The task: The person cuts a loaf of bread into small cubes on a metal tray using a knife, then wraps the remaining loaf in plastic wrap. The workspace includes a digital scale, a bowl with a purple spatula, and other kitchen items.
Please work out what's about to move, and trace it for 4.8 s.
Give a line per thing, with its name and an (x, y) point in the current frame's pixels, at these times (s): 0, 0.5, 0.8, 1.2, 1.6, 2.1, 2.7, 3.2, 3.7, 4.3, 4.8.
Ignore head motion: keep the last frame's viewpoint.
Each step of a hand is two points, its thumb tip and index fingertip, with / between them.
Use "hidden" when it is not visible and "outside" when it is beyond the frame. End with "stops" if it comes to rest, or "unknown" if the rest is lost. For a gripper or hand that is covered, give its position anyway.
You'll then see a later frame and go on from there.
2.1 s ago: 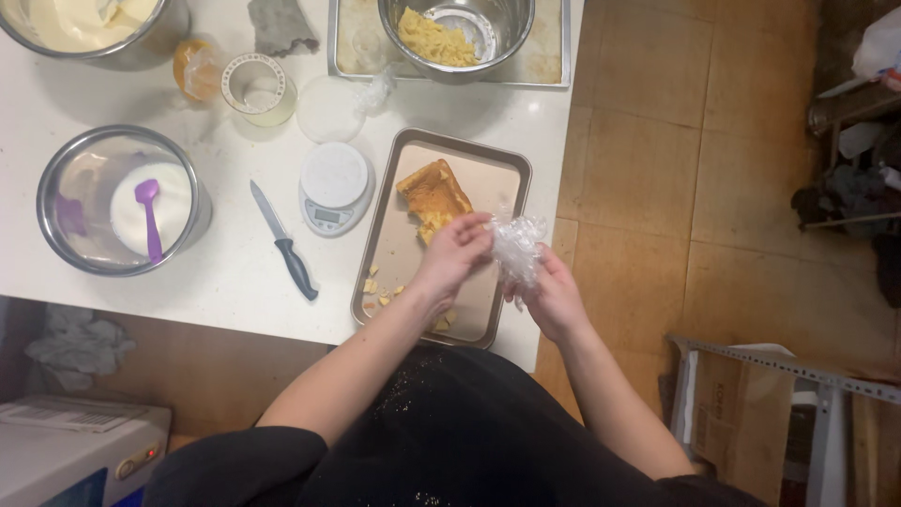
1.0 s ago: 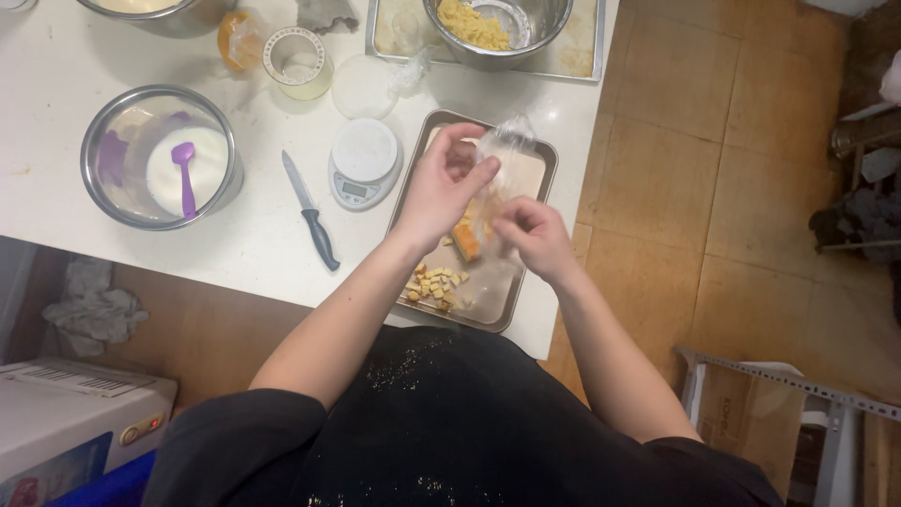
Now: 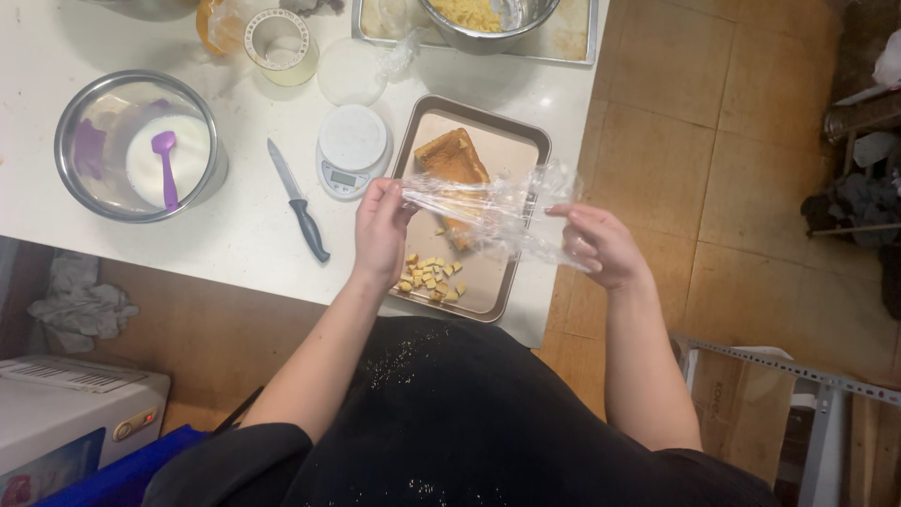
clear plastic wrap sheet: (504, 214) (481, 235) (476, 220) (490, 256) (485, 216) (491, 241) (461, 203) (447, 154) (452, 170) (455, 172) (466, 169)
golden bread loaf: (460, 186) (460, 186) (460, 186) (460, 186) (460, 186) (460, 186) (460, 186) (460, 186) (460, 186) (453, 171) (455, 164)
left hand: (391, 182)/(398, 188) (410, 177)/(414, 182) (432, 186)/(421, 180) (433, 304)/(445, 275) (465, 250)/(469, 222) (456, 232)/(445, 236) (404, 173)/(399, 165) (353, 132)/(356, 125) (415, 168)/(430, 138) (423, 160)/(415, 140) (452, 199)/(453, 168)
right hand: (573, 217)/(553, 215) (514, 253)/(502, 216) (503, 194)/(503, 188) (502, 230)/(498, 195) (487, 232)/(468, 180) (502, 228)/(487, 185) (492, 183)/(495, 157) (491, 132)/(490, 129) (474, 156)/(456, 131) (462, 139)/(451, 125) (509, 215)/(507, 191)

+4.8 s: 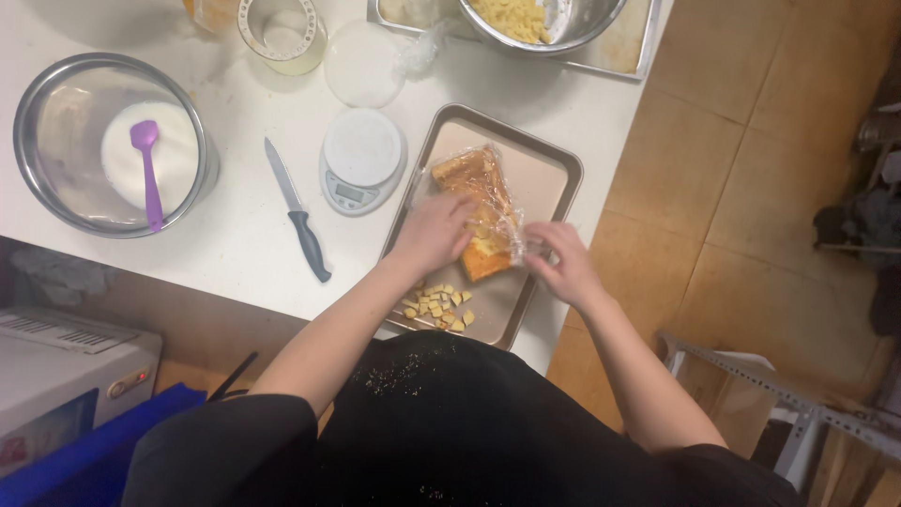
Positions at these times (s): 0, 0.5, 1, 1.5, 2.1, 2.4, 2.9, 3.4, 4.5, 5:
clear plastic wrap sheet: (486, 201) (484, 208) (477, 206) (487, 215) (488, 232) (487, 235) (489, 232) (483, 233) (484, 235) (479, 224)
left hand: (467, 231)/(472, 199) (480, 247)/(486, 238) (482, 256)/(473, 239) (481, 236)/(493, 237) (445, 240)/(439, 242) (439, 263)/(425, 268) (452, 271)/(446, 242) (448, 152)/(443, 152) (489, 144)/(477, 147) (466, 104)/(463, 106)
right hand: (527, 259)/(528, 231) (508, 249)/(517, 240) (497, 241)/(496, 240) (515, 224)/(500, 224) (537, 211)/(528, 219) (531, 195)/(535, 206) (525, 215)/(546, 180) (468, 193)/(496, 147) (462, 208)/(499, 155) (461, 210)/(496, 156)

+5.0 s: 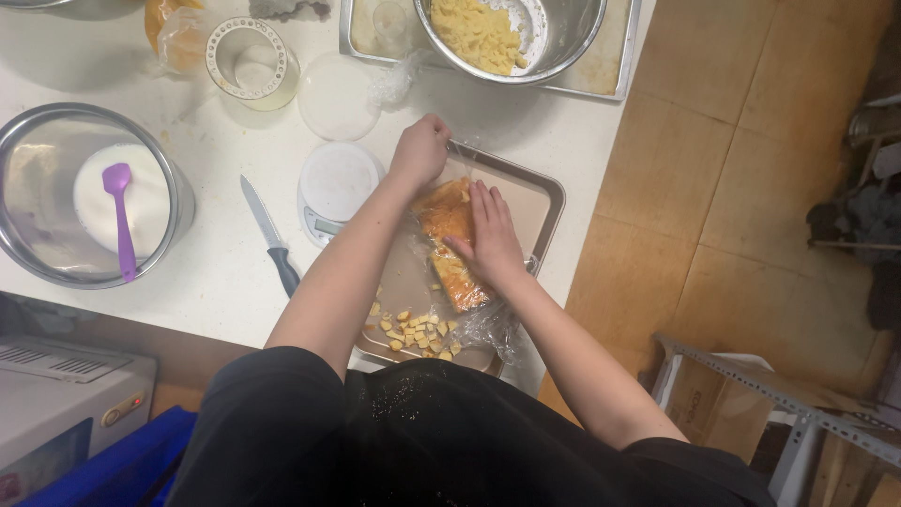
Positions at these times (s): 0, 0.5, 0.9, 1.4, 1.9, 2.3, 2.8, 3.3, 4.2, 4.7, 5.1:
clear plastic wrap sheet: (463, 253) (462, 263) (463, 265) (456, 261) (457, 279) (464, 276) (473, 250) (487, 204) (516, 283) (482, 237) (487, 234)
golden bread loaf: (455, 244) (455, 249) (457, 250) (452, 250) (450, 274) (461, 274) (471, 243) (493, 218) (512, 298) (475, 239) (486, 234)
left hand: (445, 132)/(442, 134) (465, 184)/(460, 158) (465, 216)/(442, 184) (460, 217)/(435, 213) (445, 236)/(445, 216) (450, 237)/(446, 221) (422, 212)/(407, 196) (459, 268)/(489, 263) (466, 237)/(470, 228) (444, 196)/(446, 192) (446, 190)/(445, 181)
right hand: (443, 241)/(476, 186) (446, 243)/(479, 188) (451, 253)/(482, 207) (438, 286)/(478, 210) (449, 228)/(462, 212) (446, 241)/(453, 191) (464, 211)/(477, 184) (526, 148)/(534, 128) (510, 243)/(482, 237) (512, 207)/(477, 214) (528, 211)/(537, 198)

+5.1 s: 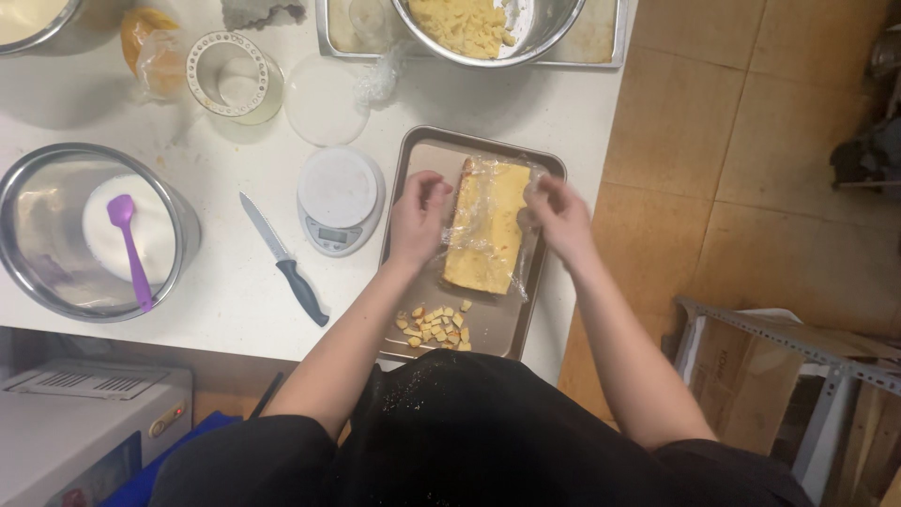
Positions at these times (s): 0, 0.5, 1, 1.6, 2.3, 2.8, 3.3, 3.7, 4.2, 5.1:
clear plastic wrap sheet: (490, 225) (491, 227) (497, 213) (491, 228) (494, 225) (511, 218) (489, 220) (494, 222) (504, 210) (500, 203)
left hand: (443, 186)/(441, 177) (473, 248)/(468, 228) (485, 222)/(475, 224) (461, 271)/(459, 274) (484, 188)/(484, 167) (489, 221)/(492, 218) (443, 176)/(438, 177) (504, 208)/(497, 173) (497, 144)/(493, 150) (483, 135)/(497, 125)
right hand: (530, 196)/(539, 181) (505, 178)/(505, 172) (485, 246)/(491, 252) (496, 232)/(489, 264) (508, 218)/(500, 224) (549, 163)/(540, 163) (523, 225)/(531, 215) (525, 181)/(521, 184) (536, 175)/(536, 173) (536, 186)/(538, 163)

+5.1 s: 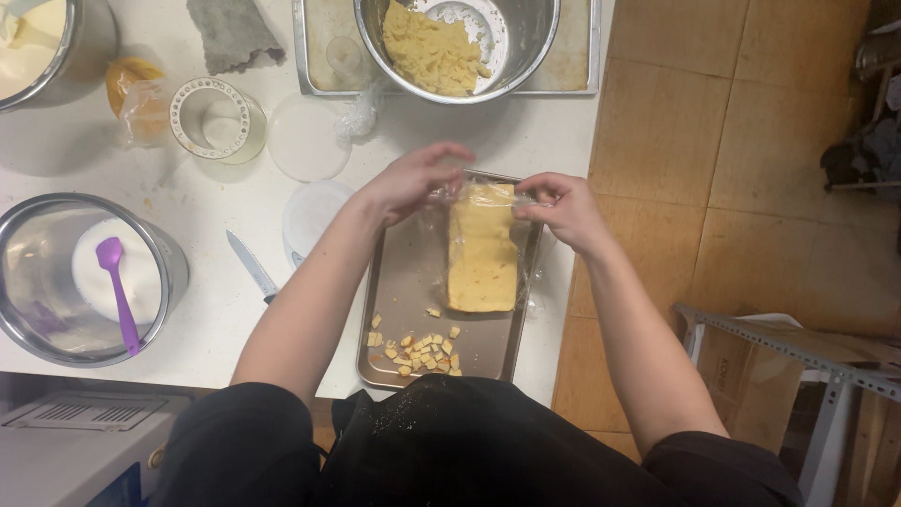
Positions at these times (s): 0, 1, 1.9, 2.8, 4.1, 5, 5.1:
clear plastic wrap sheet: (483, 234) (488, 235) (487, 237) (474, 256) (474, 264) (465, 299) (467, 306)
golden bread loaf: (483, 248) (483, 248) (483, 248) (475, 269) (473, 271) (468, 298) (470, 306)
left hand: (462, 170)/(476, 157) (509, 174)/(485, 171) (479, 202)/(470, 173) (451, 216)/(453, 206) (442, 212)/(426, 209) (466, 269)/(446, 236) (469, 278)/(451, 242)
right hand: (518, 215)/(519, 192) (522, 163)/(532, 177) (513, 164)/(516, 164) (498, 229)/(492, 184) (495, 206)/(493, 204) (463, 262)/(480, 224) (466, 268)/(477, 238)

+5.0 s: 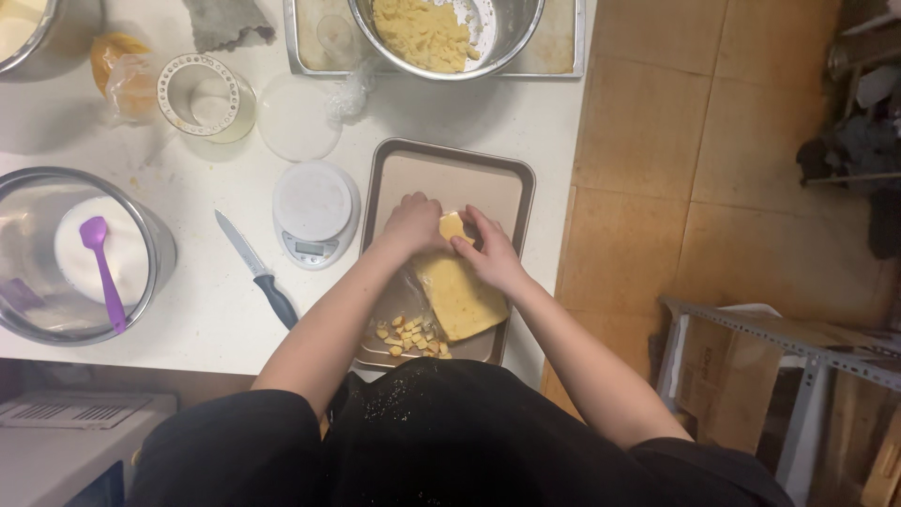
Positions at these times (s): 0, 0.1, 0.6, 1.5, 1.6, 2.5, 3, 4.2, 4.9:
clear plastic wrap sheet: (456, 279) (458, 286) (449, 297) (459, 352) (451, 347) (494, 280) (453, 256) (452, 231) (467, 232)
golden bread loaf: (459, 279) (461, 286) (449, 295) (459, 353) (451, 347) (500, 274) (456, 256) (454, 234) (470, 234)
left hand: (457, 250)/(437, 218) (460, 257)/(442, 223) (452, 294)/(443, 241) (415, 359)/(412, 300) (410, 357)/(409, 295) (387, 273)/(412, 224) (434, 275)/(425, 224) (454, 266)/(450, 224) (361, 141)/(349, 116)
right hand: (453, 241)/(470, 205) (457, 248)/(467, 219) (474, 293)/(471, 257) (534, 304)/(489, 310) (490, 316)/(471, 332) (575, 289)/(536, 257) (515, 273)/(479, 258) (474, 252)/(443, 249) (480, 262)/(497, 248)

